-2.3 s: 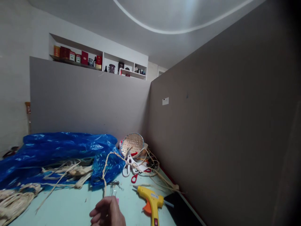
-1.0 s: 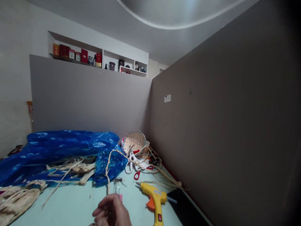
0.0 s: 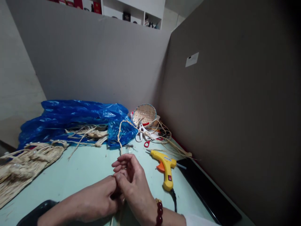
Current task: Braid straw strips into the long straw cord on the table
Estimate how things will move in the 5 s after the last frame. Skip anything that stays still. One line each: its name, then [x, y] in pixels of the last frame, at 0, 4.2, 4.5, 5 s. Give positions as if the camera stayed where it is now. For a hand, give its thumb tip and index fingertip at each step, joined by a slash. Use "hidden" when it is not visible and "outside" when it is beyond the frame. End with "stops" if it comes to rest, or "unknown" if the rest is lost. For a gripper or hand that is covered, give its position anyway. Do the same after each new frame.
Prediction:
left hand: [122, 202]/[130, 200] [120, 202]/[136, 175] stops
right hand: [118, 175]/[119, 162] [111, 179]/[116, 178] stops

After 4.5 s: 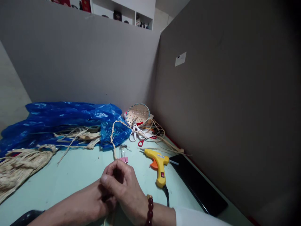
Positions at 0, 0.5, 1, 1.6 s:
left hand: [117, 201]/[129, 171] [116, 201]/[130, 172] [115, 200]/[132, 174] [116, 202]/[127, 197]
right hand: [101, 181]/[107, 179] [102, 180]/[107, 179] [102, 180]/[108, 181] [109, 172]/[104, 184]

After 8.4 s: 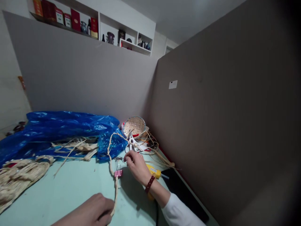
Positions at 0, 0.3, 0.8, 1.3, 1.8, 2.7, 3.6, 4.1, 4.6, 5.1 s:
long braided straw cord: [112, 171] [113, 168] [117, 158] [118, 158] [117, 156] [119, 154] [118, 156] stops
pink binder clip: [118, 173] [117, 170] [122, 160] [123, 162] [120, 161] [122, 160] [120, 165] [121, 163] [118, 165] [117, 165]
left hand: [113, 211]/outside [109, 202]/[101, 216] [103, 189]/[96, 200] [103, 188]/[97, 201] [94, 179]/[90, 188] [99, 175]/[94, 184] [117, 171]/[114, 178] [115, 171]/[110, 178] [116, 172]/[110, 178] [114, 175]/[108, 182]
right hand: [128, 158]/[124, 161] [121, 171]/[121, 172] [121, 162]/[124, 158] [123, 153]/[127, 161] [120, 158]/[121, 161] [122, 157]/[124, 156] [119, 160]/[121, 159] [121, 159]/[123, 158] [118, 160]/[120, 160] [118, 162]/[118, 164]

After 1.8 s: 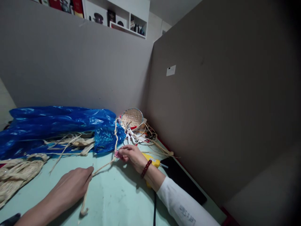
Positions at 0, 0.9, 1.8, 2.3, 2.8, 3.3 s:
left hand: [93, 173]/[90, 182] [98, 168]/[93, 178] [116, 164]/[114, 171] [114, 164]/[109, 171] [115, 164]/[110, 171] [114, 168]/[108, 175]
right hand: [118, 151]/[120, 154] [120, 150]/[123, 148] [117, 153]/[120, 151] [119, 152]/[122, 151] [117, 153]/[119, 152] [116, 155]/[117, 157]

